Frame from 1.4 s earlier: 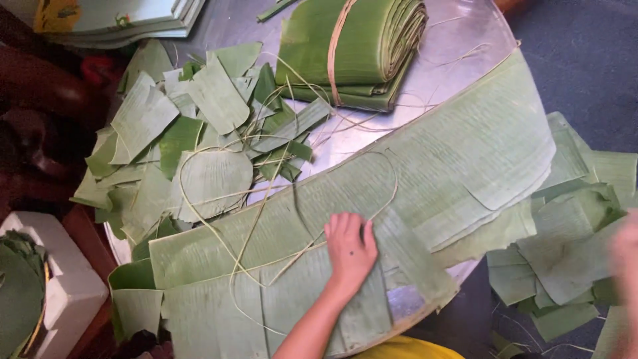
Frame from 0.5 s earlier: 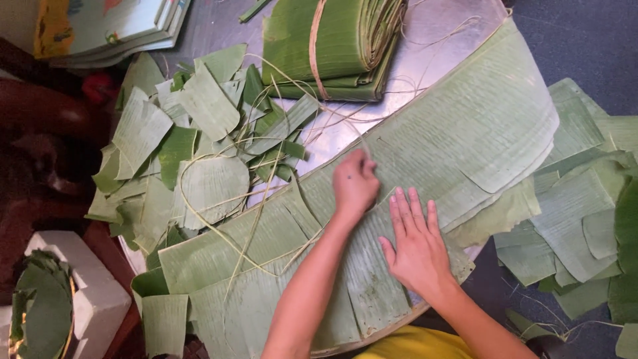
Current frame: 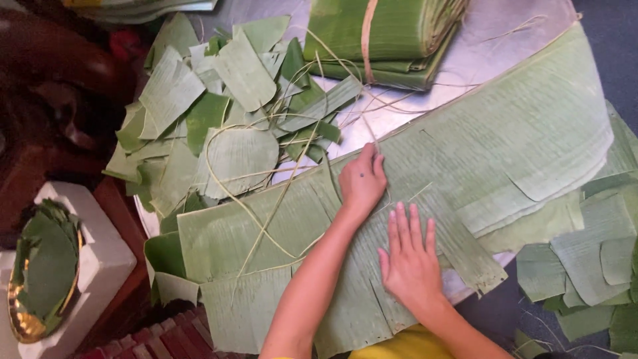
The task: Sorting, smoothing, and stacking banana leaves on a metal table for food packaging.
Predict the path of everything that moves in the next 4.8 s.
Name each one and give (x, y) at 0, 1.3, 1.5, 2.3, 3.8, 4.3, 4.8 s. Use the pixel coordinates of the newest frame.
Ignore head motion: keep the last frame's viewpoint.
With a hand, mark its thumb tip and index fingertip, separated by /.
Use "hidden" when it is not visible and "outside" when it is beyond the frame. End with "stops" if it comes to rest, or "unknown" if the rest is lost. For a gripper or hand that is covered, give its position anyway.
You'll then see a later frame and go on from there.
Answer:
squarish banana leaf piece: (364, 289) (352, 283) (350, 286) (359, 282) (239, 149) (202, 110) (202, 110)
narrow rectangular banana leaf strip: (461, 244) (461, 244) (461, 244) (461, 244) hidden hidden (435, 225)
long thin leaf rib strip: (369, 130) (262, 164) (263, 159) (236, 234) outside hidden hidden
left hand: (378, 156)/(374, 159) (256, 162)/(255, 168) (309, 201)/(295, 212) (229, 228)/(234, 233) outside unknown
right hand: (379, 248)/(392, 210) (324, 281)/(313, 254) (329, 279)/(317, 260) (322, 291)/(308, 262) (231, 91)/(237, 98) (307, 135)/(305, 117) (448, 247)/(462, 219)

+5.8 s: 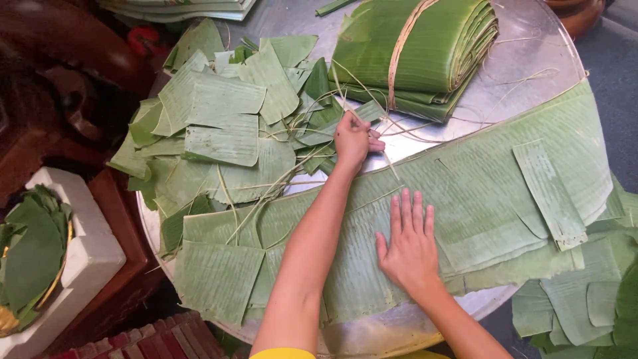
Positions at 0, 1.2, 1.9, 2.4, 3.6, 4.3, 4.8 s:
ribbed pale banana leaf piece: (384, 249) (295, 255) (298, 267) (326, 277) (211, 168) stops
small rectangular banana leaf piece: hidden hidden hidden hidden (376, 244) (444, 246) (454, 259)
ragged banana leaf piece: hidden hidden hidden hidden (297, 261) (308, 269) (307, 266)
left hand: (367, 122)/(366, 123) (326, 201)/(321, 200) (268, 208)/(272, 207) (242, 201)/(246, 197) (325, 212)/(331, 211) (406, 193)/(402, 189) (384, 192)/(375, 197)
right hand: (376, 235)/(395, 198) (324, 260)/(328, 220) (327, 259)/(320, 225) (333, 263)/(314, 230) (577, 279)/(574, 262) (421, 241)/(414, 217) (396, 247)/(396, 210)

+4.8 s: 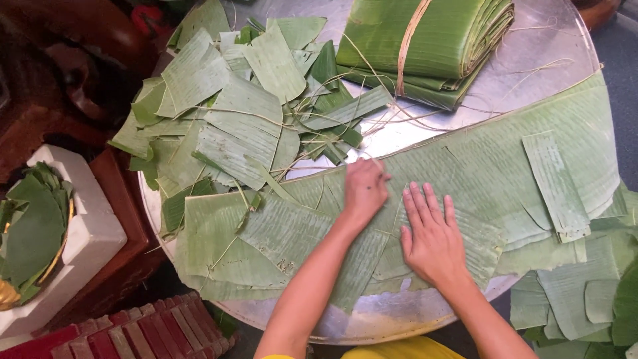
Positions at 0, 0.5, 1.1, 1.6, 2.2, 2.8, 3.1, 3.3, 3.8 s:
small rectangular banana leaf piece: (461, 242) (455, 240) (458, 244) (445, 232) (436, 234) (367, 276) (210, 125) (204, 98) (204, 98)
ragged banana leaf piece: (314, 244) (311, 251) (311, 251) (310, 249) (323, 250) (344, 283) (213, 137) (200, 104) (200, 104)
tangle of thin leaf fibres: (319, 125) (319, 125) (319, 125) (319, 125) (319, 125) (319, 125) (319, 125) (319, 125) (311, 112)
left hand: (392, 176)/(383, 180) (353, 180)/(347, 185) (318, 149)/(311, 150) (298, 138)/(303, 129) (319, 246)/(317, 199) (303, 274)/(303, 281) (155, 144)/(151, 120) (215, 143)/(186, 133) (286, 257)/(271, 242)
right hand: (403, 229)/(404, 192) (374, 226)/(406, 191) (365, 235)/(404, 192) (323, 270)/(322, 228) (428, 227)/(446, 185) (355, 278)/(345, 256) (438, 227)/(438, 210) (398, 190)/(412, 160) (322, 104)/(320, 112)

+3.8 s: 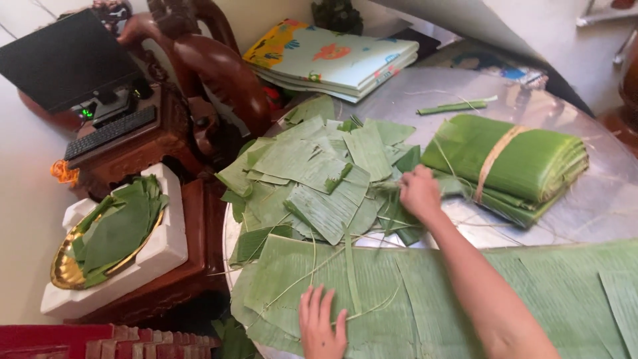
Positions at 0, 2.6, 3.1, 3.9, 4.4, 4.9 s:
large banana leaf with rounded end: (568, 299) (568, 299) (568, 299) (592, 335) (594, 349) (621, 335)
broad torn banana leaf section: hidden hidden hidden (399, 322) (419, 332) (392, 324)
left hand: (344, 310)/(333, 291) (388, 278)/(426, 267) (492, 279)/(500, 268) (489, 296)/(485, 282) (494, 300)/(482, 293) (444, 290)/(439, 287)

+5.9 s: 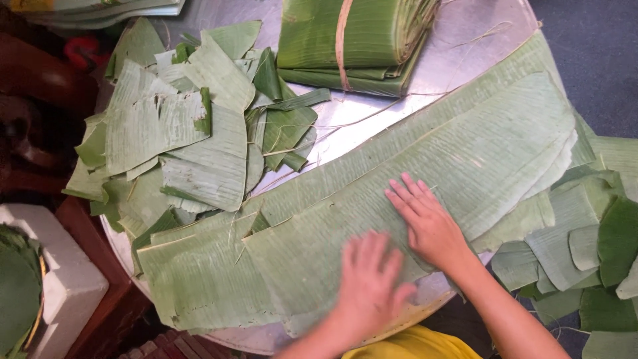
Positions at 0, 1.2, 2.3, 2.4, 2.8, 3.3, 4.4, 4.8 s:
large banana leaf with rounded end: (478, 165) (476, 161) (456, 152) (447, 158) (439, 156) (442, 160) (436, 203) (437, 204)
broad torn banana leaf section: (314, 264) (314, 261) (333, 289) (325, 296) (320, 297) (315, 291) (282, 296) (272, 293)
left hand: (407, 280)/(396, 250) (326, 268)/(332, 275) (351, 224)/(350, 227) (353, 240)/(350, 245) (352, 240)/(349, 246) (339, 229)/(337, 233) (312, 246)/(309, 251) (291, 234)/(289, 240)
right hand: (413, 217)/(386, 191) (393, 223)/(372, 199) (371, 230)/(371, 215) (376, 227)/(378, 213) (377, 198)/(390, 162) (387, 196)/(392, 166) (384, 184)/(395, 148) (386, 186)/(390, 152)

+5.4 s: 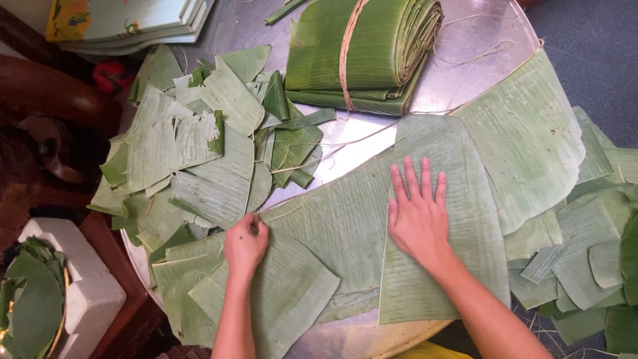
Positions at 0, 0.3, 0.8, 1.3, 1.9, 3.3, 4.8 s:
large banana leaf with rounded end: (444, 221) (434, 227) (456, 241) (588, 266) stops
broad torn banana leaf section: (264, 294) (286, 270) (320, 249) (378, 253) (387, 259) (383, 255) (388, 242)
left hand: (261, 226)/(261, 228) (255, 203)/(258, 202) (295, 197)/(294, 195) (396, 176)/(396, 174) (410, 149)/(408, 152) (274, 252)/(277, 255) (273, 259)/(275, 267)
right hand: (392, 203)/(393, 169) (410, 237)/(378, 206) (545, 215)/(518, 182) (520, 226)/(513, 216) (380, 230)/(397, 195) (306, 288)/(290, 260) (349, 212)/(369, 178)

